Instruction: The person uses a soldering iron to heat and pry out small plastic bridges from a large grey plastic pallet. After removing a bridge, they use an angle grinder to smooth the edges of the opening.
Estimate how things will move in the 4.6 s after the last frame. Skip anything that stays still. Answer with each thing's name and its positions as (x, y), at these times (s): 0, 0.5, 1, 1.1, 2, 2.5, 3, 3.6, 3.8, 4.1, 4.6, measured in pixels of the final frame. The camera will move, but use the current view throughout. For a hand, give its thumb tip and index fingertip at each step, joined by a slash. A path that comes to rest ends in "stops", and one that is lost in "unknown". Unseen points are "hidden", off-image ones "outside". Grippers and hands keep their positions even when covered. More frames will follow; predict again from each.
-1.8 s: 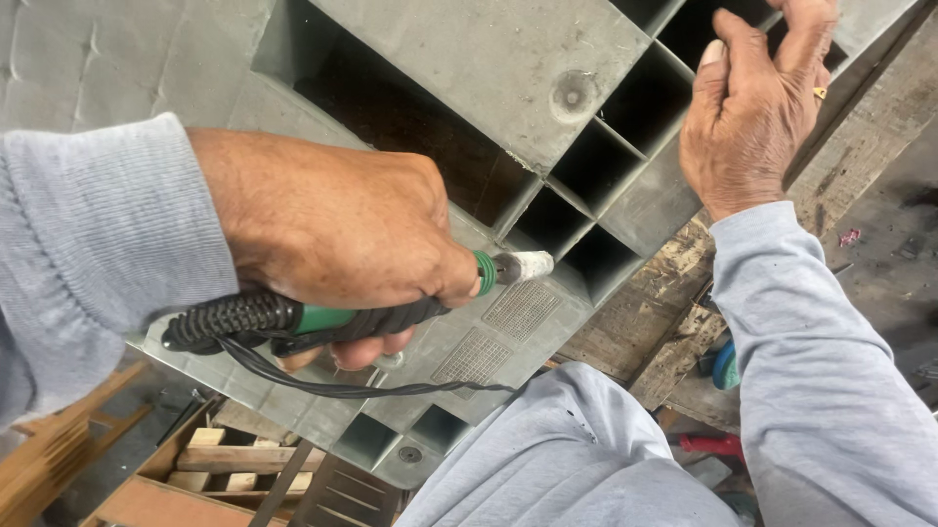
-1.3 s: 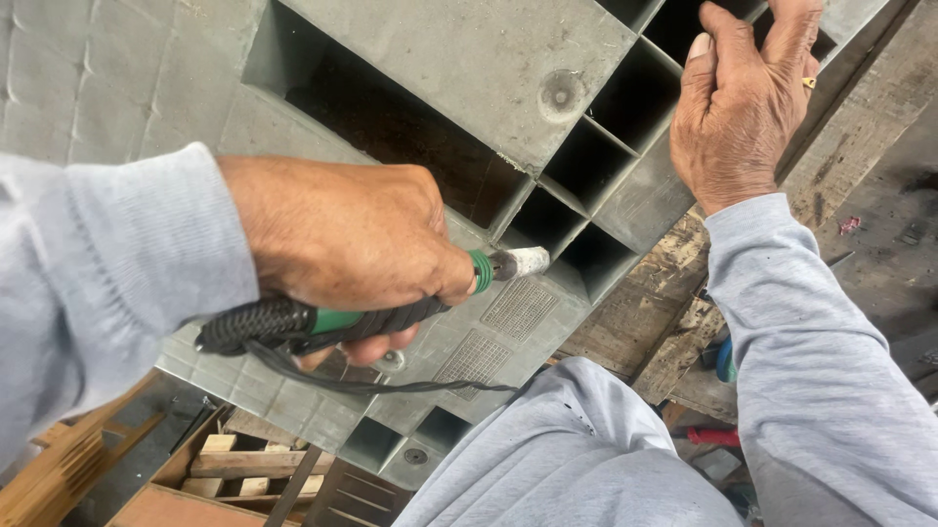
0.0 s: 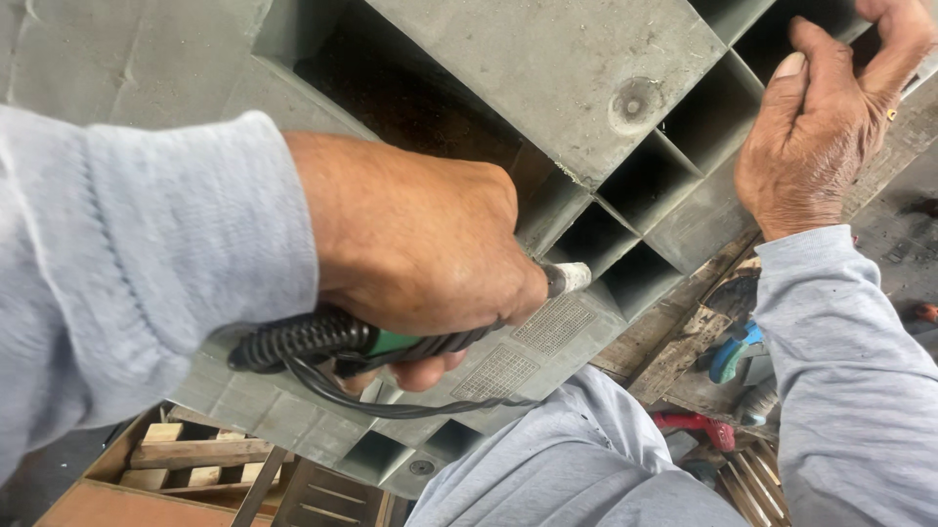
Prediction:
soldering iron with green and black handle: (447, 343) (493, 375) (517, 405) (523, 401) (640, 427) (715, 393) (839, 428) (787, 368) (789, 364) (784, 343) (802, 329)
left hand: (517, 300)/(435, 359) (548, 333)/(485, 402) (564, 359)/(504, 431) (575, 369)/(512, 433) (665, 506)/(617, 431) (681, 479)/(698, 419) (581, 282)/(610, 268) (574, 277)/(594, 281) stops
right hand: (800, 88)/(795, 59) (792, 78)/(787, 52) (686, 277)/(698, 275) (656, 287)/(669, 285) (701, 460)/(631, 394) (691, 426)/(691, 376) (833, 460)/(868, 398) (831, 429)/(775, 352) (834, 416)/(768, 343) (832, 394)/(752, 337) (839, 387)/(758, 335)

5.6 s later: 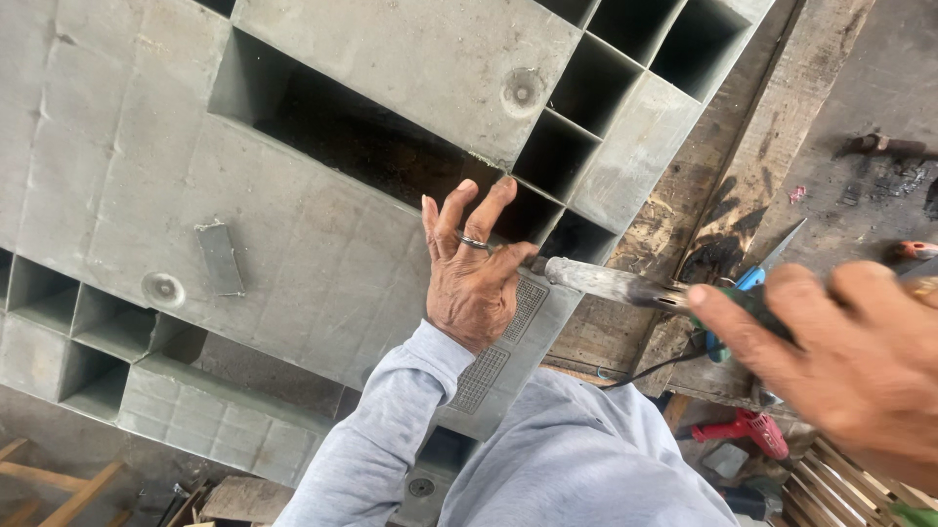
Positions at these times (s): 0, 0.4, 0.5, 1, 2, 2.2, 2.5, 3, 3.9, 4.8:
soldering iron with green and black handle: (725, 303) (705, 373) (688, 372) (679, 378) (631, 379) (611, 377) (588, 373) (587, 380) (641, 338) (622, 321)
left hand: (509, 259)/(526, 260) (491, 252)/(515, 232) (490, 251)/(515, 233) (465, 246)/(487, 221) (423, 221)/(444, 214) (419, 224)/(438, 214) (417, 226)/(435, 214) (419, 231)/(439, 215) (448, 244)/(465, 235) (457, 239)/(470, 239)
right hand: (779, 359)/(712, 298) (742, 391)/(717, 352) (723, 391)/(696, 353) (710, 393)/(682, 352) (653, 414)/(632, 363) (629, 406)/(610, 364) (609, 407)/(598, 369) (607, 408)/(598, 365) (697, 423)/(651, 333) (696, 393)/(628, 339)

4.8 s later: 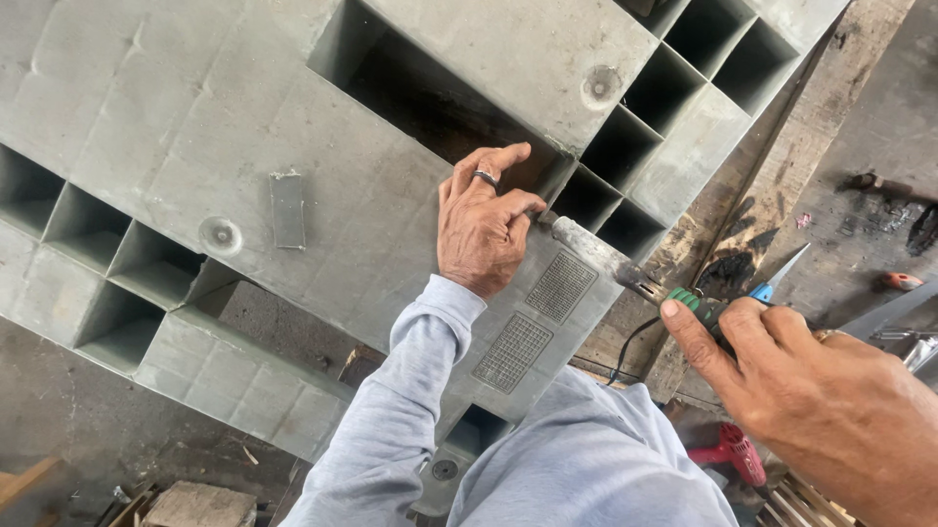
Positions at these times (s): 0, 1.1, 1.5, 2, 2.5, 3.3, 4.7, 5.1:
soldering iron with green and black handle: (680, 302) (716, 294) (717, 250) (689, 204) (654, 208) (658, 216) (663, 358) (675, 346)
left hand: (524, 217)/(537, 218) (518, 211)/(534, 212) (520, 212)/(534, 210) (513, 205)/(524, 201) (513, 206)/(525, 199) (511, 204)/(523, 202) (483, 182)/(509, 167) (489, 183)/(511, 169)
right hand: (751, 366)/(686, 318) (805, 341)/(718, 290) (791, 271)/(778, 213) (771, 189)/(725, 161) (742, 222)/(678, 178) (745, 218)/(695, 186) (702, 374)/(677, 421) (719, 360)/(675, 387)

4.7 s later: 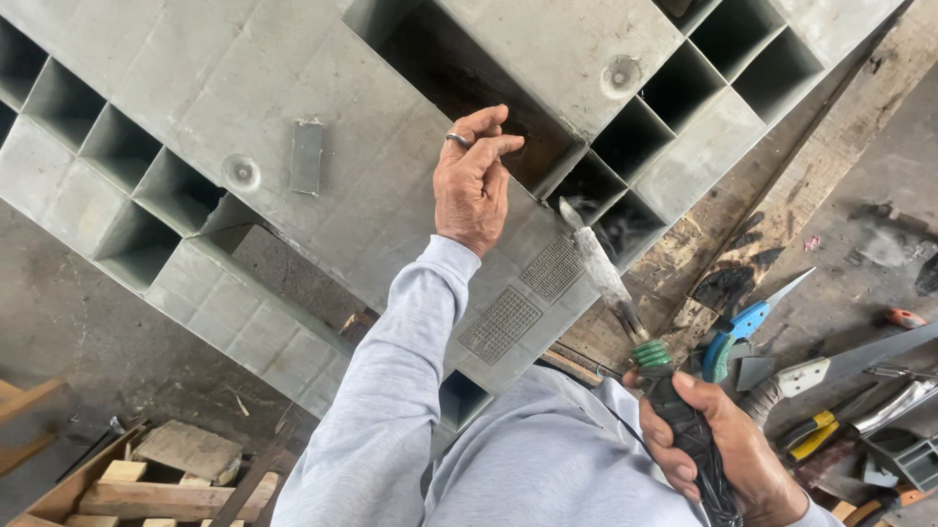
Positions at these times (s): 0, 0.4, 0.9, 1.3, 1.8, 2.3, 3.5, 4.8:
soldering iron with green and black handle: (651, 356) (664, 344) (686, 327) (680, 325) (632, 349) (616, 355) (584, 362) (688, 347)
left hand: (496, 160)/(521, 147) (502, 162)/(524, 149) (499, 166)/(521, 148) (499, 165)/(522, 149) (496, 161)/(520, 148) (501, 166)/(525, 154) (486, 163)/(508, 146) (507, 175)/(534, 153)
right hand: (686, 375)/(656, 420) (705, 362)/(658, 384) (721, 340)/(728, 405) (717, 340)/(731, 397) (664, 357)/(615, 380) (645, 372)/(623, 419) (563, 418)/(606, 341) (702, 427)/(708, 347)

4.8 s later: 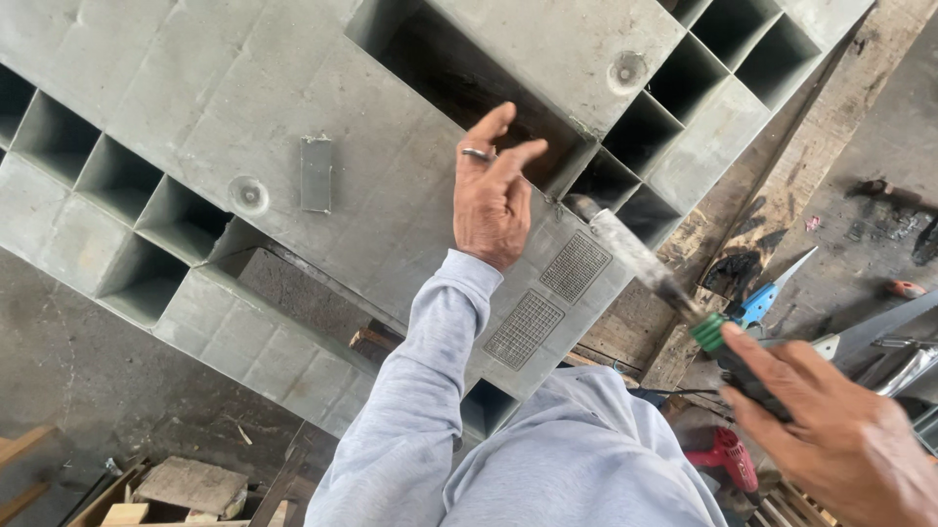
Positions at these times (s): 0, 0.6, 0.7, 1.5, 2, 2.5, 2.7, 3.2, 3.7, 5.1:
soldering iron with green and black handle: (711, 332) (722, 223) (710, 221) (781, 311) (705, 371) (712, 349) (717, 336) (727, 317) (762, 345) (756, 270)
left hand: (516, 175)/(544, 150) (493, 166)/(515, 132) (493, 165)/(515, 131) (512, 255)/(520, 229) (542, 297)/(546, 273) (551, 297)/(553, 272) (554, 296)/(555, 273) (561, 288)/(561, 266) stops
right hand: (733, 410)/(731, 330) (816, 268)/(731, 221) (803, 262)/(715, 215) (827, 380)/(811, 309) (760, 392)/(719, 375) (768, 379)/(719, 371) (771, 372)/(723, 358) (781, 352)/(732, 326) (797, 401)/(785, 335) (849, 337)/(796, 284)

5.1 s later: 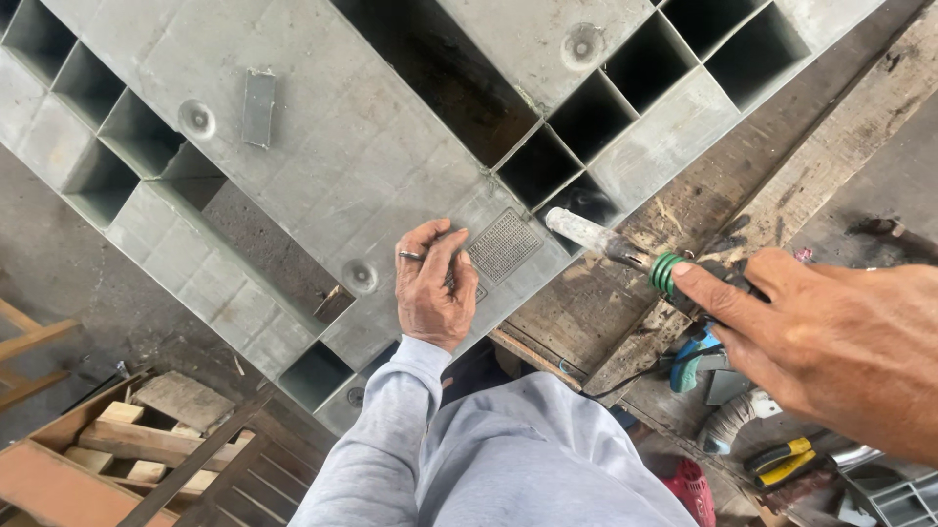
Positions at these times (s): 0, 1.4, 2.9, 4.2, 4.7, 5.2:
soldering iron with green and black handle: (668, 274) (692, 247) (671, 262) (709, 294) (656, 319) (492, 391)
left hand: (463, 256)/(463, 234) (467, 254)/(468, 234) (465, 254)/(468, 235) (461, 250)/(464, 228) (460, 254)/(467, 237) (275, 310)/(256, 296)
right hand: (746, 363)/(710, 297) (762, 327)/(736, 250) (774, 355)/(748, 324) (748, 390)/(731, 308) (701, 407)/(687, 337) (478, 452)/(482, 389)

